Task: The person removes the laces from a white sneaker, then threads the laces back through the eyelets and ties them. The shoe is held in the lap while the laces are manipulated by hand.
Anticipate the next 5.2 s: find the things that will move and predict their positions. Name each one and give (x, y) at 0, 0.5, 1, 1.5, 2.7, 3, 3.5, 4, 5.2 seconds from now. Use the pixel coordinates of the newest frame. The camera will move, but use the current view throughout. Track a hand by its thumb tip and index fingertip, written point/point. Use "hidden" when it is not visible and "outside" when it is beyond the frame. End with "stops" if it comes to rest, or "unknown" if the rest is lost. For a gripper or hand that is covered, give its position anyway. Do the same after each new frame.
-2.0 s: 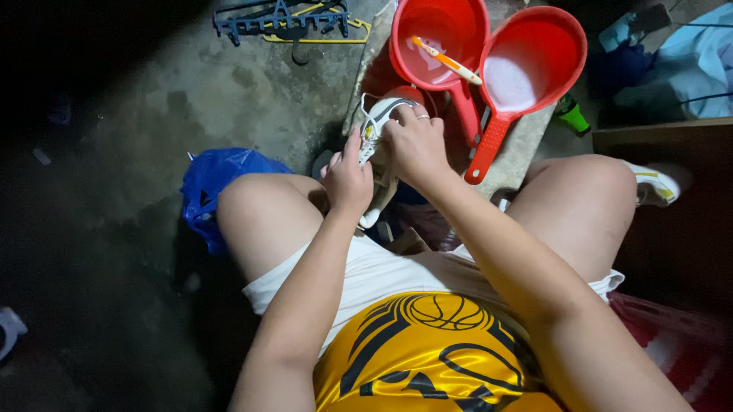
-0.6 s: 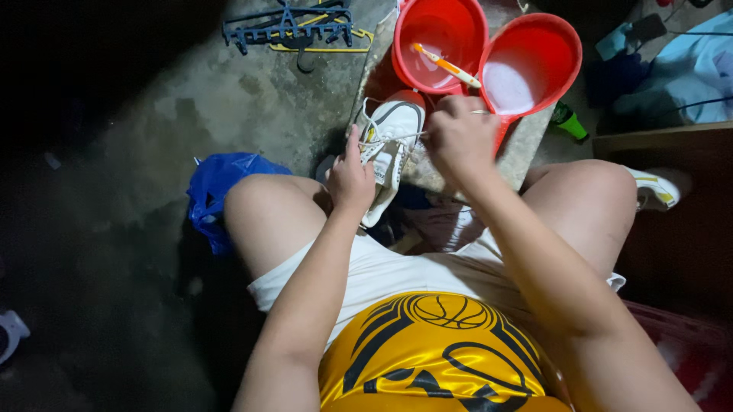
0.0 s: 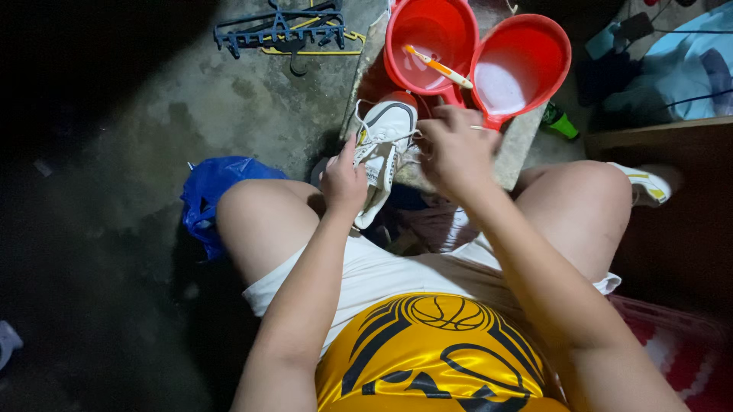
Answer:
white sneaker with yellow trim: (379, 158) (378, 159) (382, 158) (393, 158) (398, 166) (392, 161) (400, 166) stops
white shoelace: (387, 140) (371, 136) (393, 149) (399, 220) (382, 147) (378, 145) (390, 153) (389, 153) (388, 147)
left hand: (359, 164)/(353, 131) (359, 164)/(346, 130) (365, 164)/(346, 135) (394, 167)/(352, 145) (379, 133)/(378, 132) (366, 135)/(361, 136) (381, 129)/(380, 125) (373, 135)/(369, 111) (387, 135)/(388, 129)
right hand: (425, 162)/(422, 130) (409, 143)/(409, 128) (448, 177)/(450, 171) (462, 298)/(447, 286) (425, 179)/(425, 171) stops

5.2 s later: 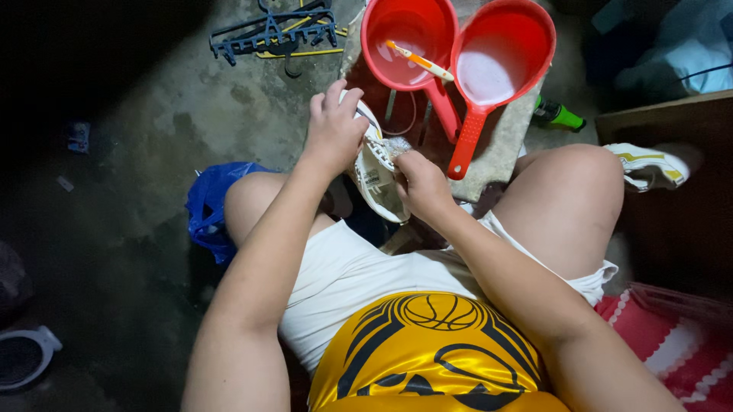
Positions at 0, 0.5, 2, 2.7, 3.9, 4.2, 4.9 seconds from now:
white sneaker with yellow trim: (373, 162) (364, 158) (372, 165) (374, 165) (362, 161) (362, 149) (358, 152)
white shoelace: (361, 147) (330, 129) (343, 131) (355, 132) (340, 125) (384, 131) (340, 128)
left hand: (359, 135)/(359, 129) (288, 109)/(285, 106) (367, 184)/(346, 140) (360, 174)/(337, 137) (351, 171)/(327, 133) (344, 167)/(317, 131) (346, 166)/(320, 131)
right hand: (399, 179)/(396, 165) (398, 178)/(394, 162) (383, 157)/(384, 151) (388, 146)/(393, 131) (375, 142)/(374, 134) (469, 110)/(467, 118) (367, 140)/(370, 134)

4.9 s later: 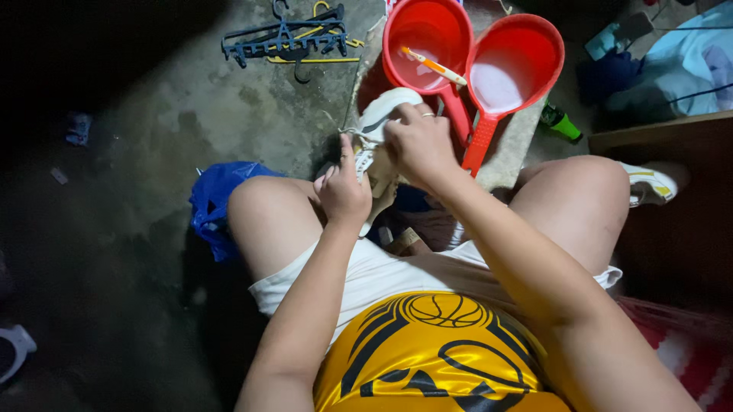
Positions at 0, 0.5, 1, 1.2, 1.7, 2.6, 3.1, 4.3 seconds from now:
white shoelace: (363, 133) (415, 138) (378, 135) (374, 137) (387, 145) (372, 149) (440, 166) outside
left hand: (363, 171)/(341, 136) (366, 175)/(345, 136) (367, 173)/(353, 134) (368, 175)/(352, 135) (360, 171)/(343, 138) (360, 172)/(342, 145) (350, 159)/(334, 139) (367, 152)/(353, 130)
right hand: (389, 146)/(392, 141) (486, 120)/(495, 125) (402, 153)/(402, 142) (413, 148)/(418, 132) (438, 189)/(437, 188) (396, 158)/(405, 156) (509, 198)/(519, 192) outside

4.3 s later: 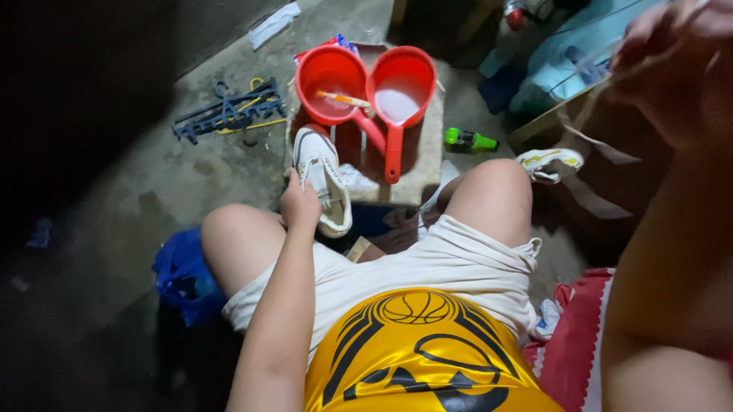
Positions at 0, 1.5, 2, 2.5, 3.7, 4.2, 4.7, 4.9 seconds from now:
white sneaker with yellow trim: (322, 181) (327, 171) (333, 160) (335, 166) stops
white shoelace: (578, 120) (441, 130) (449, 123) (498, 91) (463, 123) (338, 138) (299, 162) (297, 159)
left hand: (307, 181)/(293, 167) (326, 177)/(294, 162) (326, 160)/(286, 138) (369, 134)/(343, 96) (260, 160)/(264, 119) (63, 157)/(27, 128) outside/(8, 182) outside/(4, 183)
right hand: (695, 24)/(665, 39) (460, 108)/(460, 113) (485, 98)/(487, 96) (540, 46)/(532, 51) (614, 87)/(629, 73) (543, 131)/(545, 125) (543, 142)/(543, 141) (549, 143)/(549, 145)

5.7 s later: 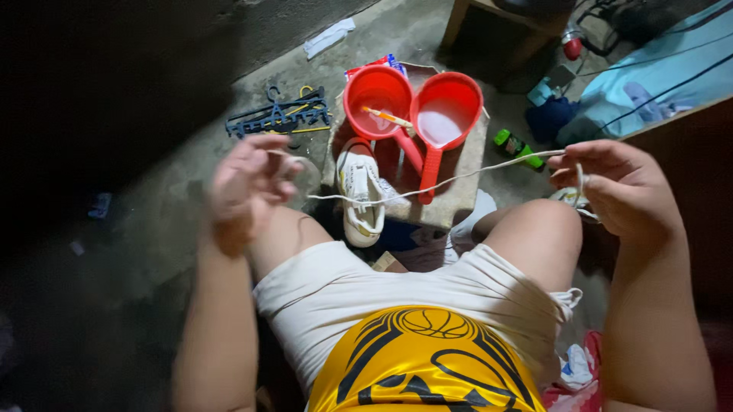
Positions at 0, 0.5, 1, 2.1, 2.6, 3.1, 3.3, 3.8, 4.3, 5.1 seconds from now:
white shoelace: (435, 187) (408, 207) (398, 210) (391, 206) (377, 189) (378, 180) (359, 166) (306, 186) (323, 180) (343, 188)
left hand: (259, 154)/(278, 145) (391, 219)/(398, 184) (369, 219)/(370, 186) (154, 124)/(178, 129) (81, 183)/(94, 176) (110, 142)/(125, 140) (83, 106)/(101, 104) (272, 143)/(275, 147) (324, 177)/(325, 176) (349, 189)/(343, 189)
right hand: (590, 176)/(577, 153) (444, 223)/(438, 218) (437, 228)/(429, 227) (687, 141)/(669, 149) outside/(731, 162) (703, 112)/(696, 113) (633, 85)/(630, 79) (327, 151)/(327, 142) (327, 186)/(327, 186) (365, 203)/(370, 190)

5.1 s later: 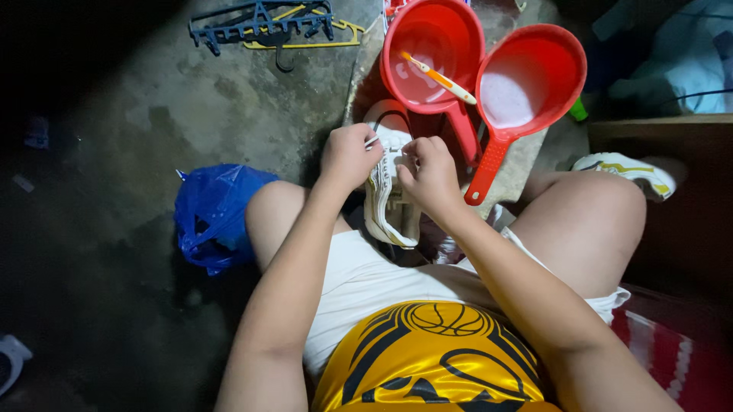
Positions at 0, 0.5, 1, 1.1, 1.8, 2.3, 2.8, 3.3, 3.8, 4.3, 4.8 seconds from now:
white shoelace: (372, 141) (379, 145) (383, 138) (381, 137) (377, 138) (373, 141) (380, 144) (384, 143) (383, 142) (386, 144) (388, 148)
left hand: (381, 144)/(373, 141) (381, 151)/(377, 144) (379, 142)/(376, 136) (378, 143)/(375, 137) (383, 141)/(376, 137) (383, 144)/(377, 144) (387, 149)/(381, 146) stops
right hand: (401, 167)/(409, 152) (403, 169)/(410, 153) (403, 168)/(404, 158) (404, 171)/(401, 162) (408, 181)/(400, 148) (408, 181)/(399, 148) (405, 168)/(404, 142) (420, 172)/(409, 159) (416, 170)/(407, 148) stops

